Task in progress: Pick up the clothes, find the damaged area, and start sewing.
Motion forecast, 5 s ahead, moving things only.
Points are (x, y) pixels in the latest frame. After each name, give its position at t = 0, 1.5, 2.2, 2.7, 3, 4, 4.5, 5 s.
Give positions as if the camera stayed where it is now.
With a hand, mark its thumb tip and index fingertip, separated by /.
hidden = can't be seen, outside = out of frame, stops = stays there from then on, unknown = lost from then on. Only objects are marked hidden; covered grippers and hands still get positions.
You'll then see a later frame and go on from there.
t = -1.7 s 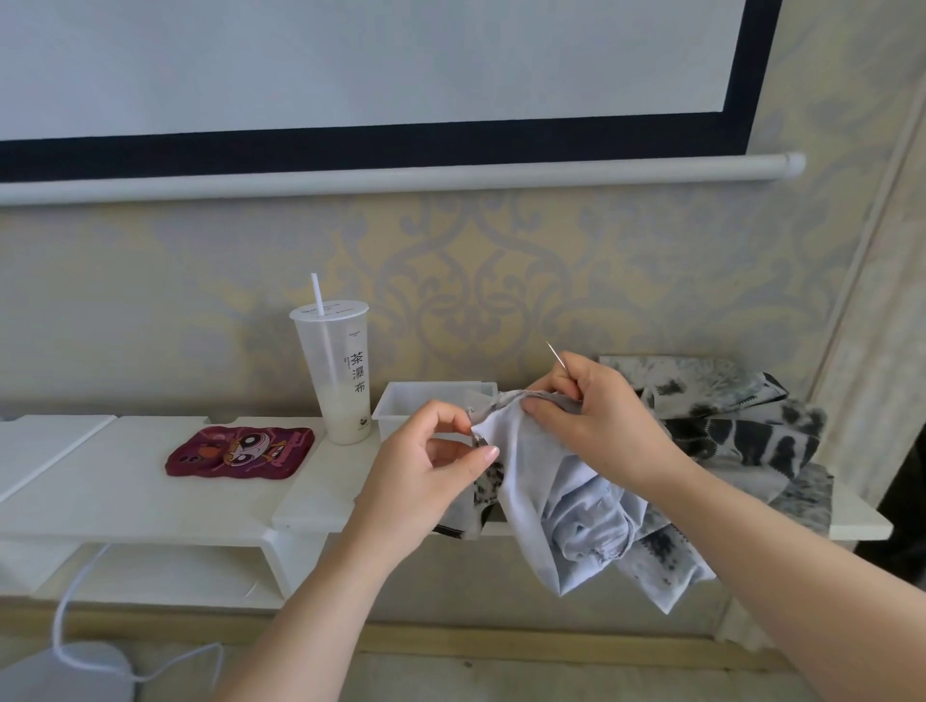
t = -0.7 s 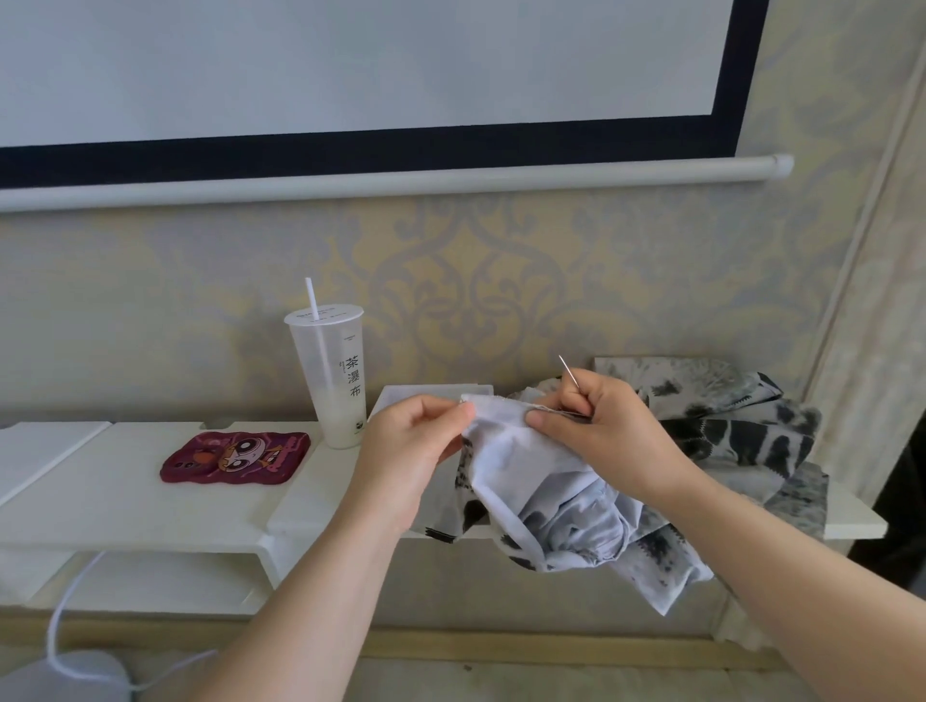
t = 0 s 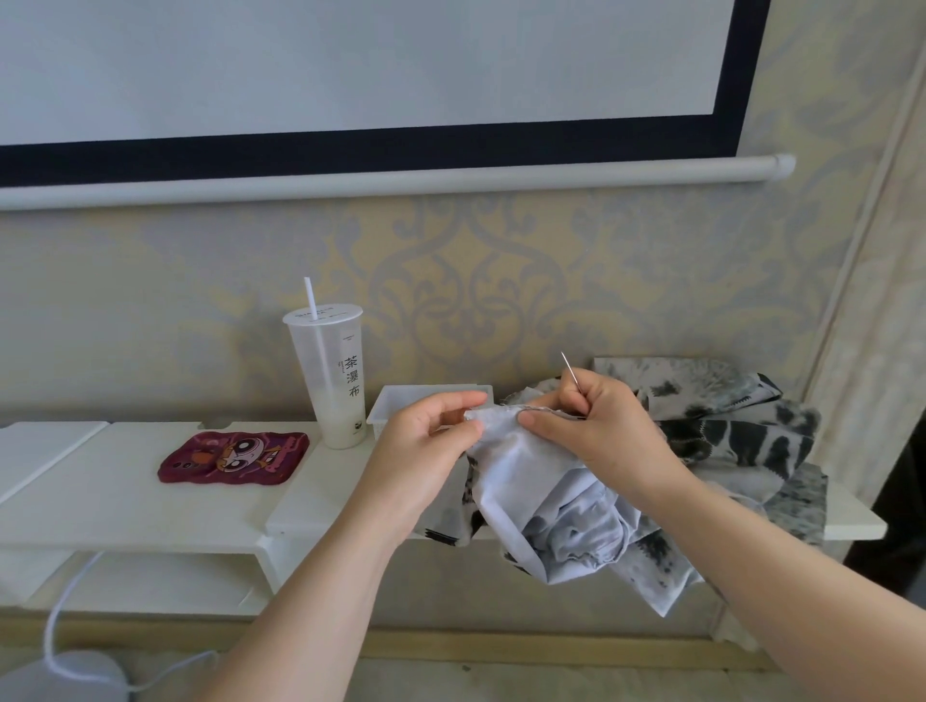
grey and black patterned garment: (589, 499) (595, 498) (594, 498) (594, 501) (592, 497) (591, 502) (583, 522) (585, 519)
sewing needle with thread: (570, 369) hidden (520, 425) (509, 405) (517, 396) (542, 369) (503, 431) (501, 421)
left hand: (491, 419)/(491, 393) (507, 423)/(517, 426) (511, 429)/(521, 432) (512, 422)/(525, 430) (494, 421)/(499, 427) (492, 416)/(496, 417) (485, 416)/(492, 420) (496, 417)/(506, 423)
right hand: (523, 415)/(586, 414) (551, 407)/(521, 422) (554, 419)/(513, 432) (513, 411)/(516, 421) (568, 291)/(598, 300) (553, 386)/(552, 393) (513, 438)/(510, 442) (515, 431)/(511, 431)

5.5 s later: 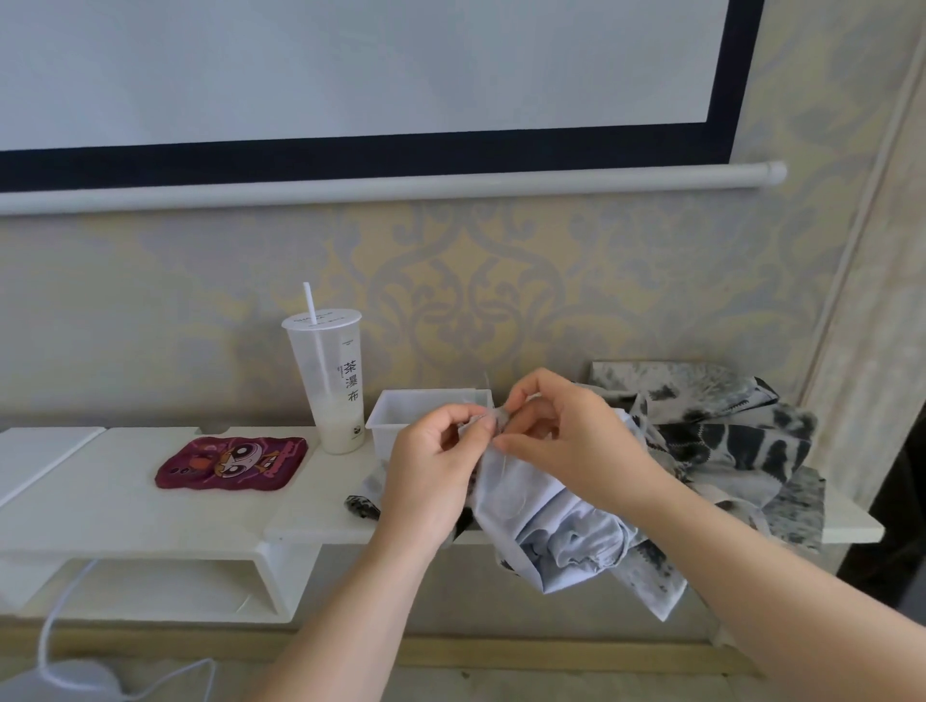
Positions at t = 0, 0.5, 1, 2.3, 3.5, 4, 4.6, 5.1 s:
grey and black patterned garment: (584, 518) (590, 502) (592, 499) (587, 496) (596, 506) stops
sewing needle with thread: (489, 394) (539, 359) (597, 325) hidden (512, 433) (505, 436) (503, 414) (501, 392)
left hand: (488, 412)/(498, 411) (502, 430)/(512, 429) (502, 428)/(516, 429) (476, 418)/(489, 417) (496, 440)/(504, 443) (495, 441)/(505, 444) (494, 430)/(508, 432) (497, 422)/(509, 431)
right hand: (490, 441)/(503, 418) (525, 366)/(513, 387) (588, 326)/(574, 347) (611, 330)/(585, 349) (532, 413)/(509, 433) (542, 428)/(522, 451) (493, 436)/(487, 436) (505, 373)/(513, 391)

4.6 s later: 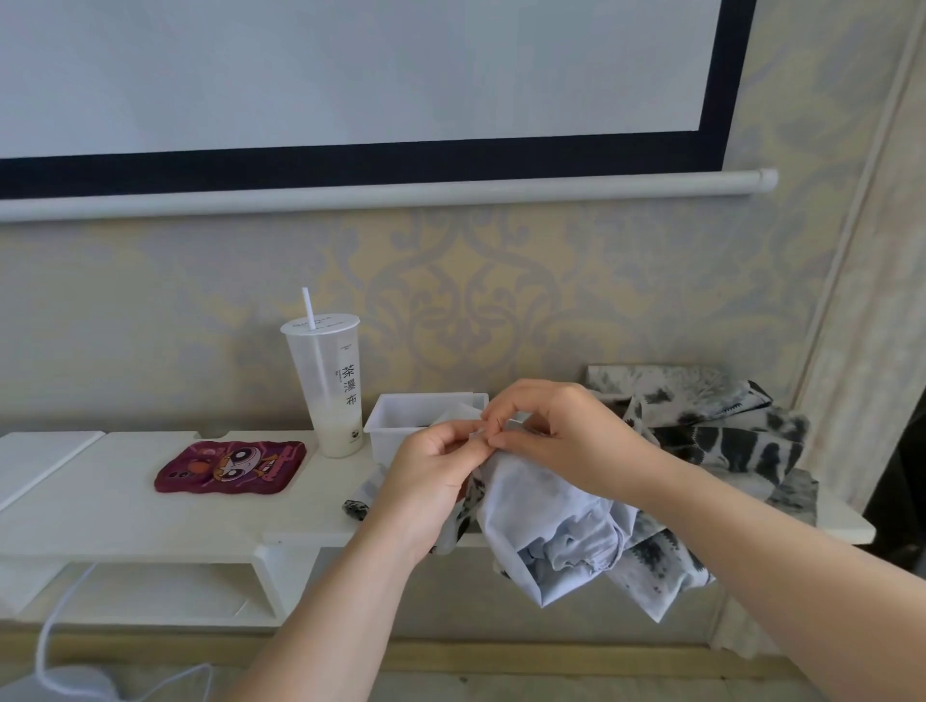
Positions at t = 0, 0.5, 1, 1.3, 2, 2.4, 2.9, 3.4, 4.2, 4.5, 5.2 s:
sewing needle with thread: (498, 417) (496, 395) (536, 276) (522, 329) (499, 416) (521, 399) (547, 385) (642, 369) hidden hidden (649, 307)
left hand: (490, 433)/(503, 435) (493, 425)/(505, 434) (472, 422)/(476, 430) (474, 417)/(483, 420) (483, 426)/(489, 426) (480, 423)/(486, 423) (474, 419)/(479, 425) (435, 419)/(445, 426) (434, 405)/(450, 405) (429, 414)/(433, 415) (430, 407)/(442, 406)
right hand: (488, 438)/(483, 439) (500, 376)/(508, 394) (526, 281)/(523, 307) (501, 425)/(513, 444) (502, 412)/(507, 430) (518, 407)/(513, 415) (516, 401)/(524, 425) (639, 374)/(613, 373) (522, 388)/(516, 409) (610, 351)/(587, 366) (626, 312)/(613, 309)

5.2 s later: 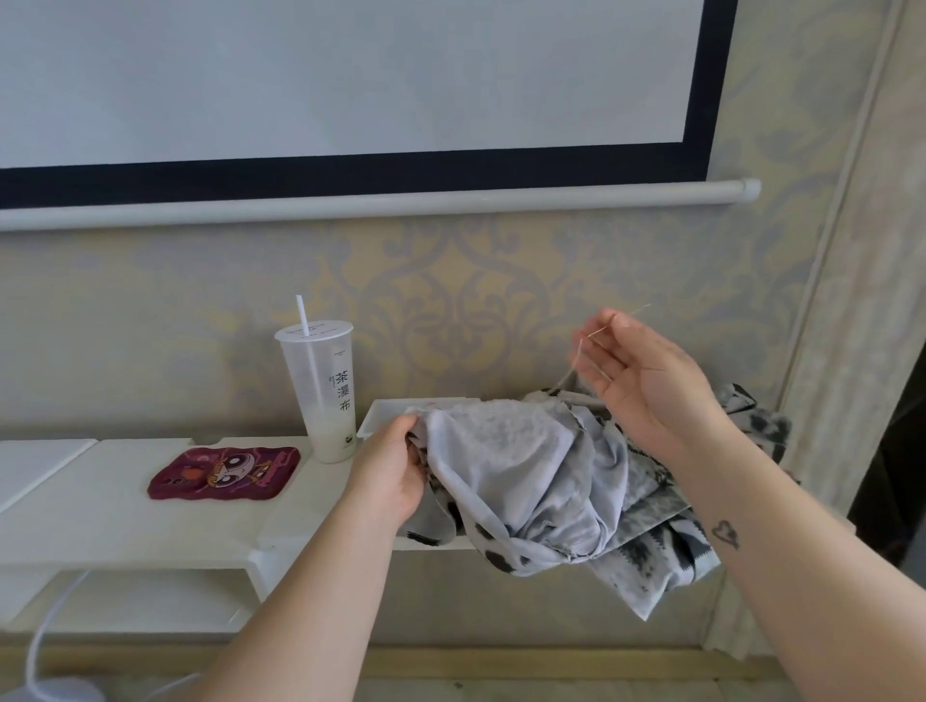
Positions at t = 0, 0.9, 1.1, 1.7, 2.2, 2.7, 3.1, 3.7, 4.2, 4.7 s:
grey and black patterned garment: (573, 495) (571, 504) (571, 511) (563, 529) (560, 528) (560, 523) (561, 521) (567, 506) (568, 501) (571, 513)
sewing needle with thread: (632, 313) (543, 375) (526, 391) (470, 443) (468, 439) (466, 430) (444, 422) (466, 419) (534, 347) (475, 399)
left hand: (422, 411)/(434, 411) (456, 425)/(463, 428) (455, 432)/(460, 430) (453, 433)/(459, 431) (454, 430)/(463, 430) (463, 431)/(473, 431) (450, 423)/(461, 421) (473, 442)/(484, 442) (467, 436)/(479, 437) (475, 440)/(486, 444)
right hand: (610, 318)/(598, 315) (551, 380)/(549, 398) (485, 410)/(478, 424) (483, 446)/(482, 460) (485, 445)/(483, 463) (476, 436)/(481, 434) (470, 459)/(457, 456) (467, 416)/(468, 446) (538, 338)/(530, 357) (485, 405)/(496, 418)

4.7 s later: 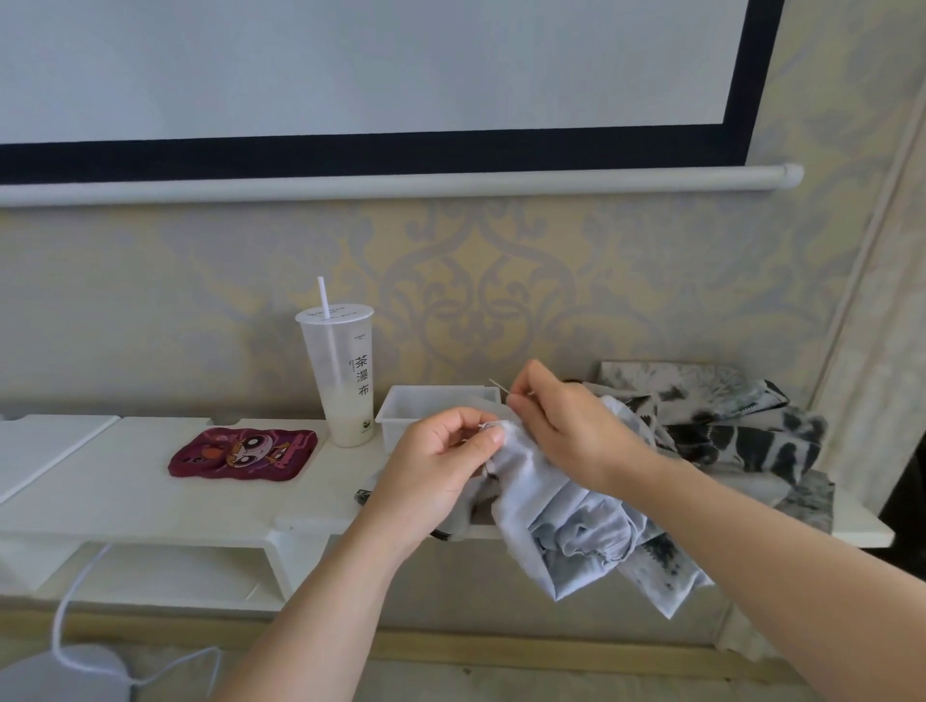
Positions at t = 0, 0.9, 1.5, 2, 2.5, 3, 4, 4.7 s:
sewing needle with thread: (501, 386) (523, 420) (517, 428) (501, 424) (484, 420) (564, 250) hidden hidden
left hand: (500, 428)/(512, 433) (499, 438)/(505, 442) (497, 440)/(504, 437) (492, 440)/(503, 439) (495, 424)/(502, 420) (490, 412)/(496, 418) (497, 422)/(488, 410) (487, 416)/(489, 417)
right hand: (510, 393)/(521, 406) (529, 397)/(512, 410) (533, 413)/(513, 426) (517, 426)/(502, 438) (490, 425)/(487, 427) (547, 264)/(555, 273) (536, 402)/(534, 407) (542, 396)/(541, 405)

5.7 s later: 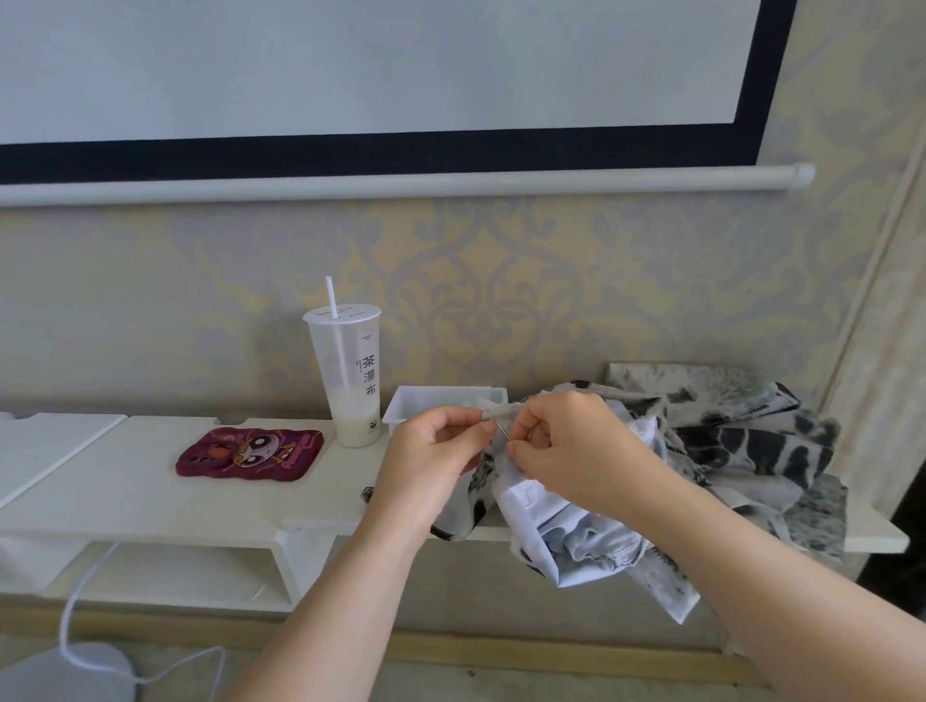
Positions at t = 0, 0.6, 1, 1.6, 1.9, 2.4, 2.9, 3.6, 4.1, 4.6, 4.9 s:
grey and black patterned garment: (600, 521) (599, 519) (604, 509) (608, 497) (606, 499) (603, 501) (608, 496) (600, 514) (608, 508) stops
sewing needle with thread: (502, 436) (499, 433) (507, 417) (520, 392) (496, 398) (485, 384) (578, 332) (523, 408) (528, 413) (513, 423) (516, 423)
left hand: (492, 423)/(492, 418) (493, 423)/(499, 421) (485, 412)/(487, 405) (498, 418)/(503, 415) (497, 430)/(503, 426) (501, 430)/(507, 428) (500, 424)/(510, 424) (505, 431)/(506, 428) (505, 435)/(511, 439) stops
right hand: (514, 436)/(518, 453) (510, 434)/(513, 448) (498, 453)/(492, 446) (514, 374)/(519, 407) (496, 402)/(489, 427) (496, 410)/(481, 414) (581, 326)/(570, 336) (538, 417)/(546, 423) (538, 424)/(548, 428) (514, 436)/(533, 436) (518, 440)/(534, 443)

